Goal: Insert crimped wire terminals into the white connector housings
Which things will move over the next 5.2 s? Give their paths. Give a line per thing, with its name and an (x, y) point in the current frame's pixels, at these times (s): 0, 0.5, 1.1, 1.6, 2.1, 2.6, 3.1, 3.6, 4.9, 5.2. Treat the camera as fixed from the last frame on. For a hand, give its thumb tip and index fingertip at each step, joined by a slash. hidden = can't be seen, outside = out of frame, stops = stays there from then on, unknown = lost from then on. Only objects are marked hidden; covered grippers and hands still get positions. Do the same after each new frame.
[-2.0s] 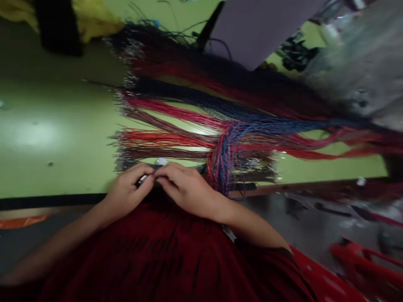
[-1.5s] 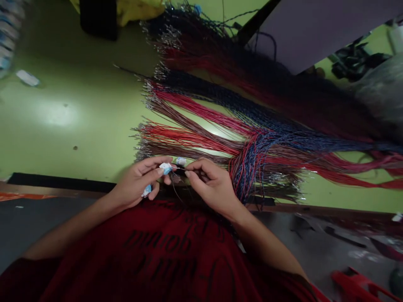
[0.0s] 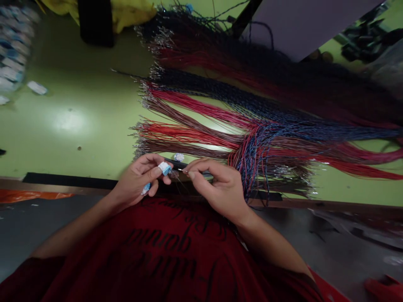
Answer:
white and blue connector housing: (165, 169) (160, 174) (167, 170) (170, 170) (170, 170) (168, 171) (168, 171) (169, 171) (165, 158) (164, 157)
dark crimped wire: (185, 173) (177, 185) (181, 174) (181, 175) (179, 175) (177, 175) (175, 174) (175, 174) (188, 165) (187, 165)
left hand: (167, 167)/(161, 161) (166, 157)/(163, 168) (169, 171)/(169, 164) (170, 171)/(173, 163) (169, 172)/(173, 164) (170, 173)/(173, 166) (169, 173)/(174, 166) (172, 173)/(174, 166) (167, 157)/(169, 153) (166, 156)/(168, 152)
right hand: (191, 170)/(187, 177) (180, 183)/(177, 191) (188, 172)/(186, 180) (188, 175)/(184, 180) (185, 176)/(181, 182) (182, 174)/(178, 180) (180, 174)/(176, 179) (177, 172)/(175, 177) (202, 132)/(197, 136) (209, 135)/(205, 136)

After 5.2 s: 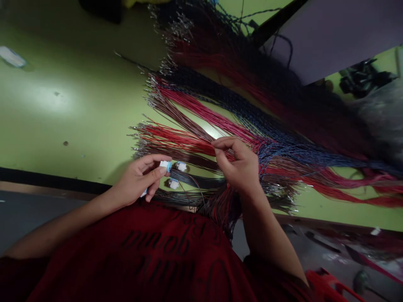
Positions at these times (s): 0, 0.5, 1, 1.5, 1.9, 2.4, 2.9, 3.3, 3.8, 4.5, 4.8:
white and blue connector housing: (166, 166) (170, 167) (168, 163) (168, 165) (168, 163) (168, 163) (167, 165) (167, 158) stops
white and blue connector housing: (144, 193) (149, 194) (146, 189) (147, 192) (148, 190) (148, 189) (148, 187) stops
brown crimped wire: (213, 145) (175, 174) (182, 163) (179, 167) (178, 165) (178, 165) (175, 167) (188, 169) stops
brown crimped wire: hidden hidden hidden hidden hidden hidden hidden (194, 134) (206, 133) (207, 131) (218, 129)
left hand: (169, 166)/(170, 160) (176, 170)/(175, 162) (171, 162)/(171, 157) (172, 165)/(172, 159) (172, 164)/(172, 157) (171, 164)/(172, 158) (173, 166)/(172, 159) (172, 159)/(172, 154) stops
right hand: (216, 148)/(212, 149) (187, 169)/(182, 172) (185, 163)/(181, 166) (182, 167)/(180, 175) (181, 165)/(180, 174) (180, 165)/(178, 174) (175, 167)/(176, 173) (194, 139)/(190, 144) (210, 134)/(204, 137) (210, 133)/(205, 133) (221, 132)/(217, 133)

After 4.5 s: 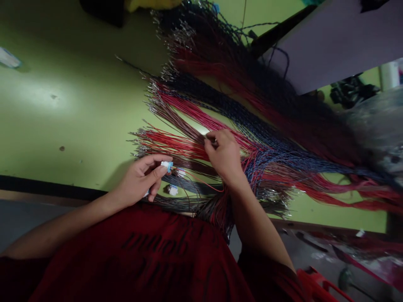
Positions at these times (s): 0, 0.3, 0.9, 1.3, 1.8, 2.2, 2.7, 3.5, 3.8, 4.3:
white and blue connector housing: (167, 166) (166, 166) (165, 165) (167, 167) (167, 166) (168, 167) (166, 167) (173, 168) (173, 153) (174, 154)
white and blue connector housing: (146, 194) (146, 193) (146, 192) (145, 194) (146, 192) (145, 194) hidden hidden (153, 179) (154, 180)
brown crimped wire: (207, 138) (218, 137) (233, 132) (176, 170) (181, 166) (178, 169) (175, 168) (181, 168) (197, 162) hidden
red crimped wire: hidden hidden hidden hidden hidden hidden hidden hidden (212, 127) (204, 139)
left hand: (171, 167)/(171, 161) (170, 167)/(170, 160) (169, 166)/(169, 159) (172, 170)/(172, 162) (168, 167)/(170, 160) (170, 168)/(171, 160) (170, 170)/(171, 161) (177, 169)/(177, 159) (178, 151)/(178, 146) (179, 155)/(179, 149)
right hand: (210, 140)/(205, 140) (220, 140)/(216, 141) (236, 133)/(229, 136) (181, 168)/(177, 172) (184, 165)/(182, 171) (179, 168)/(180, 176) (175, 167)/(175, 176) (183, 163)/(183, 169) (216, 128)/(210, 131) (207, 146)/(201, 143)

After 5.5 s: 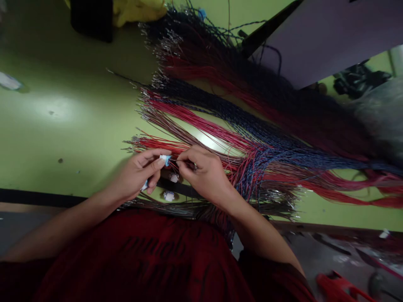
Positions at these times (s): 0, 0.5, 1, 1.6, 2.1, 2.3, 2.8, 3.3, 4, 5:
white and blue connector housing: (165, 159) (165, 162) (165, 162) (168, 164) (167, 162) (166, 162) (170, 167) (169, 170) (169, 177) (167, 175)
red crimped wire: (178, 161) (176, 160) (173, 161) (175, 164) (188, 172) (187, 172) (191, 181) hidden hidden hidden
blue and black twisted wire pair: hidden hidden hidden hidden (228, 117) (242, 114) (304, 126) (183, 162) (179, 174) (178, 168)
left hand: (170, 161)/(173, 151) (170, 163)/(173, 156) (170, 164)/(173, 157) (173, 167)/(175, 158) (169, 163)/(173, 156) (168, 162)/(172, 155) (169, 162)/(173, 161) (170, 162)/(176, 165) (168, 169)/(175, 173) (171, 167)/(172, 171)
right hand: (182, 160)/(177, 166) (180, 161)/(175, 170) (176, 164)/(174, 174) (177, 165)/(173, 170) (229, 121)/(223, 121) (245, 117)/(241, 116) (283, 140)/(287, 137) (184, 161)/(181, 162) (181, 170)/(183, 181) (182, 166)/(180, 172)

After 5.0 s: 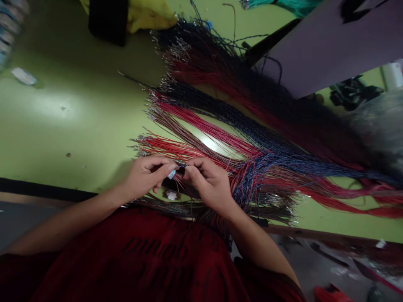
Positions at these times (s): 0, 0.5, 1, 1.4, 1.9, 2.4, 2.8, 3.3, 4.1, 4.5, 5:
white and blue connector housing: (172, 174) (173, 168) (175, 166) (173, 167) (175, 167) (174, 169) (174, 168) (175, 165) (176, 168) stops
left hand: (176, 166)/(177, 170) (176, 166)/(179, 163) (179, 167)/(183, 158) (179, 168)/(179, 160) (179, 168)/(178, 163) (180, 172)/(177, 166) (178, 169)/(179, 165) (180, 166)/(181, 161) (181, 167)/(183, 161) (178, 169)/(182, 163) (180, 171)/(180, 164)
right hand: (187, 165)/(185, 171) (189, 164)/(189, 170) (189, 165)/(189, 173) (187, 166)/(187, 174) (182, 167)/(183, 171) (179, 167)/(182, 173) (180, 166)/(184, 171) (184, 163)/(183, 165) (190, 172)/(190, 182) (189, 173)/(189, 182) (185, 172)/(185, 182)

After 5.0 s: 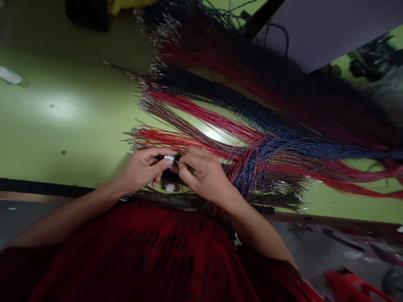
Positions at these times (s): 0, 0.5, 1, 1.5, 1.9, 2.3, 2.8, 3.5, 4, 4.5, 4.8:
white and blue connector housing: (169, 160) (170, 160) (168, 161) outside hidden hidden hidden hidden hidden hidden hidden
white and blue connector housing: (149, 181) (148, 182) (140, 174) (131, 166) (127, 174) (119, 185) (142, 187) (149, 190) (151, 194) (155, 197) (158, 198)
dark crimped wire: hidden hidden hidden hidden hidden (177, 191) (162, 232) (172, 196) (171, 195) (171, 200) (173, 201)
left hand: (175, 161)/(176, 154) (173, 161)/(175, 156) (175, 162)/(175, 154) (149, 133)/(149, 138) (129, 175)/(128, 161) (121, 187)/(113, 178) (147, 196)/(140, 176) (154, 198)/(153, 178) (154, 200)/(153, 185) (157, 203)/(154, 190) (160, 204)/(155, 195)
right hand: (180, 162)/(182, 172) (177, 160)/(176, 166) (176, 161)/(176, 168) (255, 271)/(245, 252) (189, 193)/(186, 195) (177, 192)/(176, 192) (165, 230)/(168, 229) (174, 195)/(172, 197) (174, 196)/(171, 197) (175, 199)/(172, 205) (178, 200)/(175, 207)

